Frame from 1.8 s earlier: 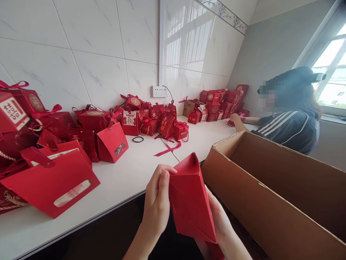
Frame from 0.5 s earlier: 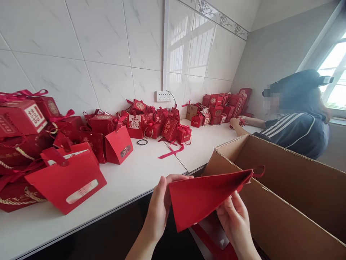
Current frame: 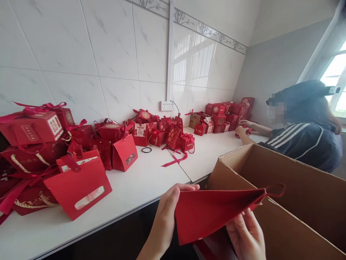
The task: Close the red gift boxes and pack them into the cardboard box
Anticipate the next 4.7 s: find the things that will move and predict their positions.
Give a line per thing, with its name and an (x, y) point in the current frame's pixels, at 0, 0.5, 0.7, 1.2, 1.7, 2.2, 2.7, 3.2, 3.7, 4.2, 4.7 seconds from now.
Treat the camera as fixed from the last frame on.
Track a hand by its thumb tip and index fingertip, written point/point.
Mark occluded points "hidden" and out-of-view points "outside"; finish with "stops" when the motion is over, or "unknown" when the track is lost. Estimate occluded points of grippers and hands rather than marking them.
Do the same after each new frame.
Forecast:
red gift box with window and strap: (212, 212) (224, 212) (227, 224) (237, 231) (242, 223) (231, 210) (227, 216) (262, 247) outside outside (216, 191)
left hand: (181, 184)/(195, 191) (184, 186)/(193, 188) (196, 182)/(201, 181) (233, 167)/(228, 177) (241, 165)/(236, 174) (236, 167)/(232, 172) (224, 148)/(220, 154) (267, 184)/(258, 189) (277, 221)/(265, 214) (179, 181)/(178, 175) (169, 190)/(166, 180)

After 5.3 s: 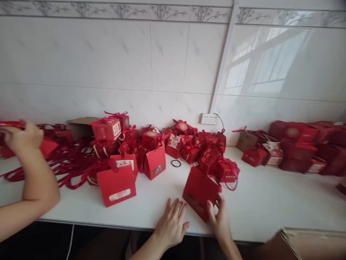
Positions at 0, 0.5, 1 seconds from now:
left hand: (188, 222)/(186, 205) (177, 211)/(182, 214) (173, 197)/(174, 199)
right hand: (209, 198)/(210, 191) (201, 201)/(205, 191) (198, 202)/(206, 194)

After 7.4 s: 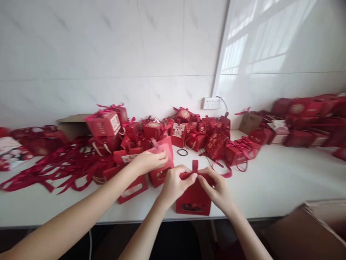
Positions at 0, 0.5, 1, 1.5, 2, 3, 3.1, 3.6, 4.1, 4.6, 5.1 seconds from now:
red gift box with window and strap: (194, 195) (194, 198) (193, 196) (195, 195) (194, 194) (192, 192) (193, 192) (220, 203) (236, 215) (229, 216) (236, 212)
right hand: (199, 176)/(196, 176) (197, 178)/(197, 179) (199, 174)/(197, 177) (200, 174)/(197, 176) (199, 173)/(198, 176) (205, 199)/(205, 181) (205, 200)/(205, 183) (230, 214)/(218, 202) unknown

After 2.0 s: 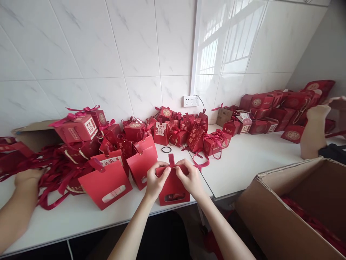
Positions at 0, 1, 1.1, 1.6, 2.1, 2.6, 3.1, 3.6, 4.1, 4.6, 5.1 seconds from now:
red gift box with window and strap: (174, 186) (174, 185) (174, 184) (195, 188) (204, 194) (202, 197) (206, 193) (218, 205) (220, 210) (216, 206) (207, 201)
left hand: (169, 167)/(169, 167) (168, 196)/(166, 175) (168, 200)/(168, 179) (186, 207)/(176, 176) (196, 216)/(183, 177) (182, 183)/(182, 173) (176, 194)/(182, 173) (196, 232)/(184, 174) (184, 203)/(189, 178) (174, 178)/(192, 180) (205, 200)/(199, 171)
right hand: (177, 166)/(176, 169) (184, 188)/(185, 173) (185, 189)/(184, 175) (203, 196)/(195, 188) unknown

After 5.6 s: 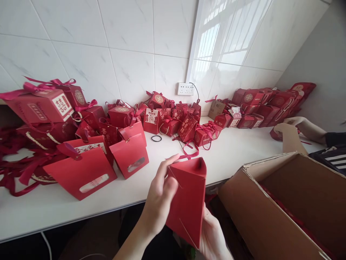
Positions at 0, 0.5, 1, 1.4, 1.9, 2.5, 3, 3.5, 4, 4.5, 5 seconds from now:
red gift box with window and strap: (187, 200) (197, 191) (222, 199) (238, 198) (275, 205) (333, 229) outside outside outside outside outside
left hand: (177, 172)/(179, 158) (170, 176)/(178, 160) (193, 211)/(184, 163) (216, 213)/(196, 161) (239, 174)/(246, 180) (274, 175)/(279, 185) (309, 210)/(309, 201) outside outside/(337, 254) outside/(330, 177) outside/(337, 180)
right hand: (198, 204)/(189, 201) (204, 207)/(201, 196) (215, 209)/(217, 196) (241, 214)/(240, 197) (320, 215)/(279, 197) outside/(326, 224) unknown

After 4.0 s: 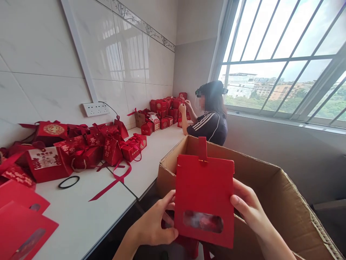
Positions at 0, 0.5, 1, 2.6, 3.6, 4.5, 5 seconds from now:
red gift box with window and strap: (204, 201) (204, 187) (197, 190) (236, 193) (243, 188) (245, 175) (241, 193)
left hand: (177, 232)/(188, 195) (187, 216)/(166, 164) (182, 187)/(174, 161) unknown
right hand: (230, 193)/(212, 178) (218, 190)/(214, 180) (214, 188)/(207, 186) (256, 200)/(244, 203) (261, 195)/(257, 190) (252, 183)/(253, 180) (248, 192)/(248, 188)

